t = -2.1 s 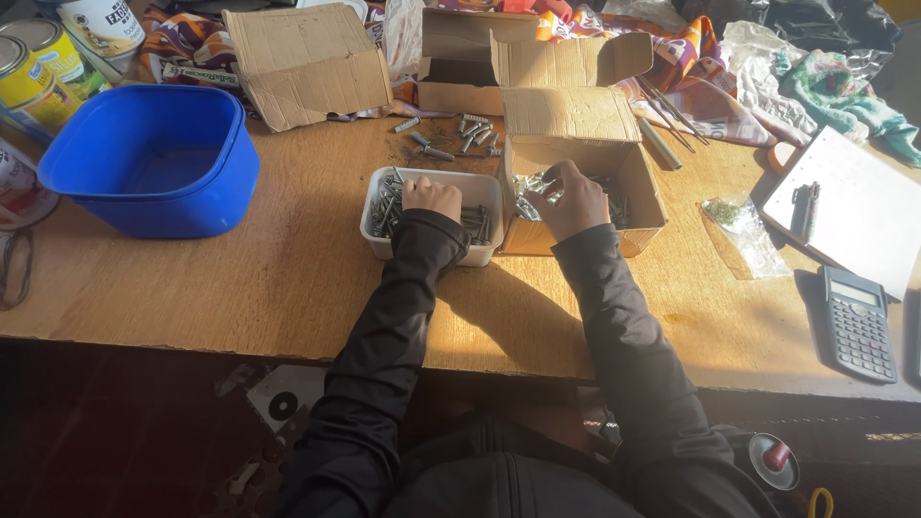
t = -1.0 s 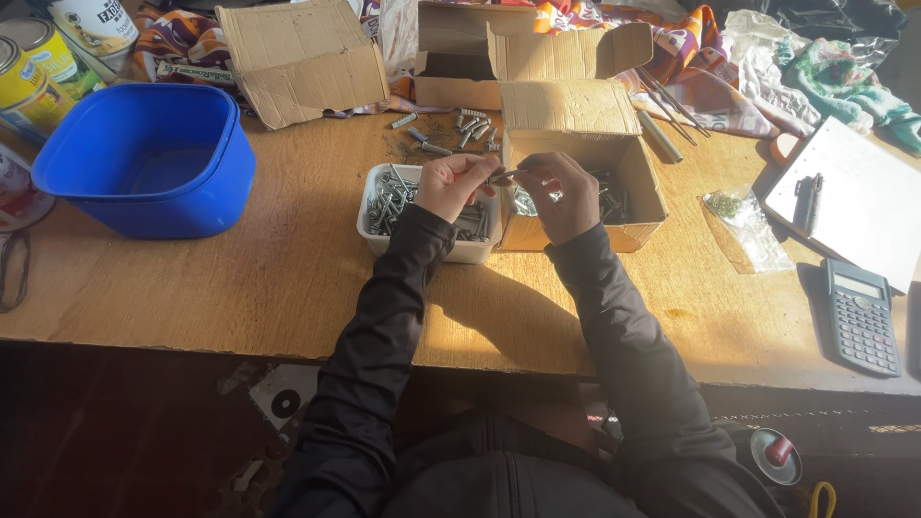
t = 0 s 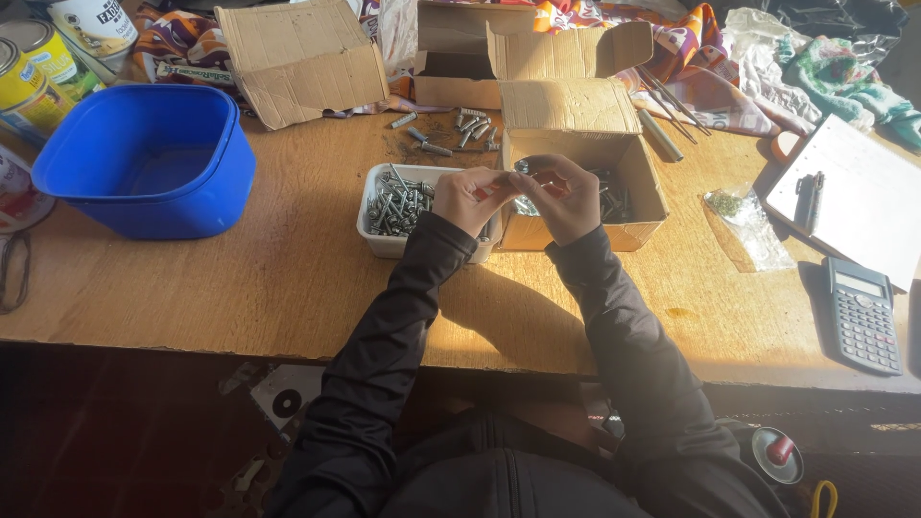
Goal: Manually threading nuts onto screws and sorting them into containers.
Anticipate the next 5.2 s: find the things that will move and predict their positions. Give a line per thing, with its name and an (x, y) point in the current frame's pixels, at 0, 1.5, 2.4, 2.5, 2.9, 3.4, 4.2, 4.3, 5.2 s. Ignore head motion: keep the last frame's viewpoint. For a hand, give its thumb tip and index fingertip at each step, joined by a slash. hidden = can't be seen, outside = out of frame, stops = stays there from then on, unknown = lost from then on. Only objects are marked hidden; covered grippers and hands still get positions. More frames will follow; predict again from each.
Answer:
silver screw: (520, 170) (541, 169) hidden hidden hidden hidden hidden hidden hidden
left hand: (525, 184)/(523, 180) (463, 195)/(453, 180) (431, 191)/(434, 178) (446, 185)/(451, 173) (401, 181)/(397, 173) (422, 214)/(417, 216) (522, 144)/(509, 145) (535, 153)/(524, 153) (549, 182)/(551, 174)
right hand: (511, 174)/(521, 167) (539, 174)/(545, 169) (533, 185)/(545, 188) (534, 184)/(546, 187) (530, 183)/(542, 188) (530, 182)/(539, 187) (533, 164)/(532, 158) (549, 155)/(548, 148) (547, 153)/(537, 152)

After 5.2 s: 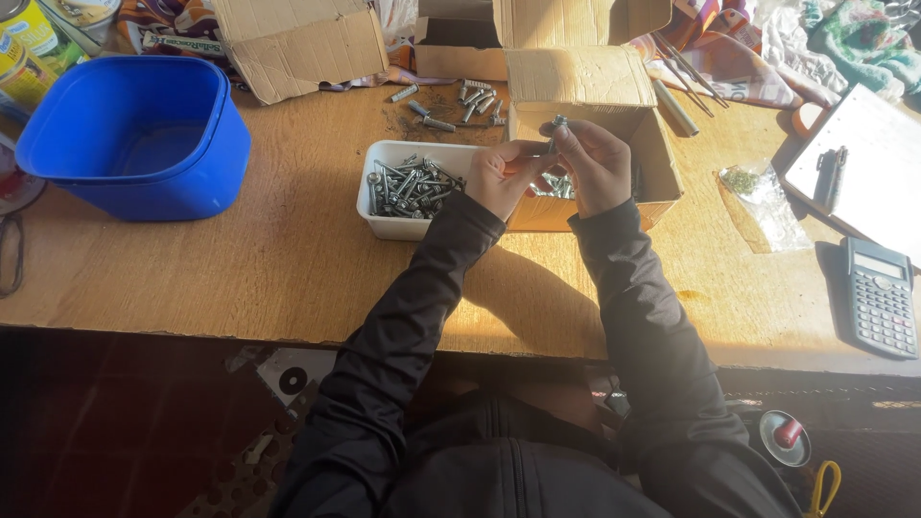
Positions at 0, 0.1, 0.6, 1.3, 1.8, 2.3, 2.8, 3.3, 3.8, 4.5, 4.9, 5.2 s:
silver screw: (555, 132) (556, 131) (559, 131) (563, 157) hidden hidden hidden hidden hidden hidden hidden hidden
silver screw: hidden hidden hidden hidden hidden hidden hidden (530, 126) (544, 139) (582, 119) (588, 153) hidden
left hand: (558, 158)/(560, 148) (558, 156)/(560, 145) (559, 156)/(564, 143) (464, 167)/(461, 165) (461, 187)/(462, 188) (492, 154)/(493, 142) (479, 193)/(471, 194) (532, 143)/(523, 145) (545, 157)/(539, 157) (534, 170)/(531, 163) (415, 185)/(413, 190) (454, 167)/(448, 162)
right hand: (557, 126)/(546, 125) (551, 129)/(542, 130) (559, 127)/(544, 123) (547, 164)/(562, 166) (546, 153)/(559, 156) (537, 155)/(542, 153) (533, 161)/(537, 156) (536, 143)/(536, 134) (542, 139)/(543, 137) (569, 119)/(572, 117) (574, 144)/(584, 139) (556, 143)/(560, 143)

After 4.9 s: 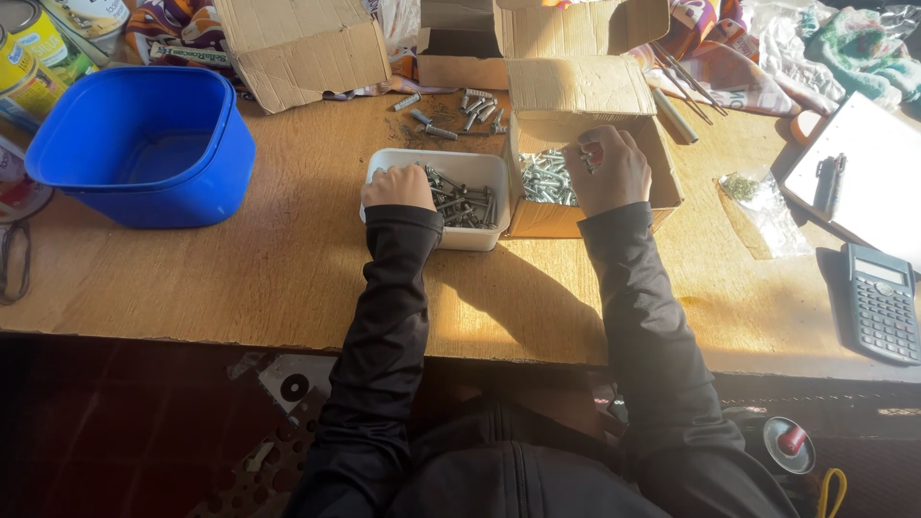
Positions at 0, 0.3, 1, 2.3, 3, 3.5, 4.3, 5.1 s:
white plastic tub of screws: (435, 197) (435, 197) (435, 197) (435, 184) (431, 177) stops
silver screw: hidden (447, 163) (528, 155) hidden hidden hidden hidden hidden
left hand: (416, 191)/(415, 196) (455, 173)/(448, 168) (531, 177)/(527, 167) (480, 220)/(456, 214) (449, 165)/(449, 165) (548, 157)/(542, 149) (551, 169)/(557, 161) (412, 167)/(403, 166)
right hand: (572, 150)/(581, 144) (554, 149)/(558, 148) (528, 155)/(525, 150) (566, 150)/(572, 141) (557, 150)/(561, 144) (556, 134)/(547, 125) (546, 140)/(546, 133) (555, 162)/(563, 150)

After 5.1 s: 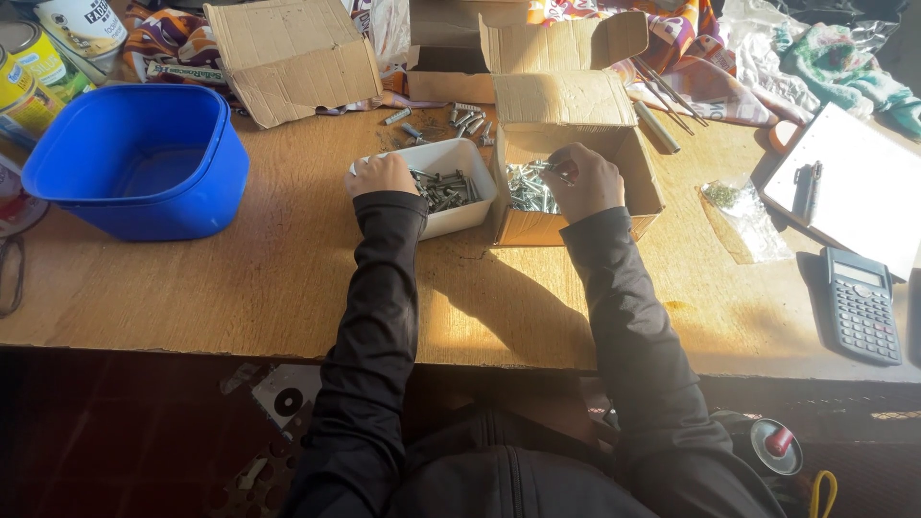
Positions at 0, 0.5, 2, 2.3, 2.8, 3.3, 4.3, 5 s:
silver screw: hidden hidden hidden (428, 177) (429, 178) (497, 182) (521, 163) (495, 149)
left hand: (405, 180)/(397, 179) (501, 158)/(500, 159) (412, 182)/(407, 182) (431, 188)/(417, 192) (435, 181)/(423, 178) (507, 172)/(502, 161) (527, 182)/(525, 175) (494, 159)/(512, 161)
right hand: (544, 174)/(552, 161) (520, 168)/(514, 159) (541, 158)/(559, 148) (553, 152)/(563, 145) (543, 156)/(550, 148) (500, 184)/(497, 172) (519, 166)/(519, 158) (500, 175)/(496, 167)

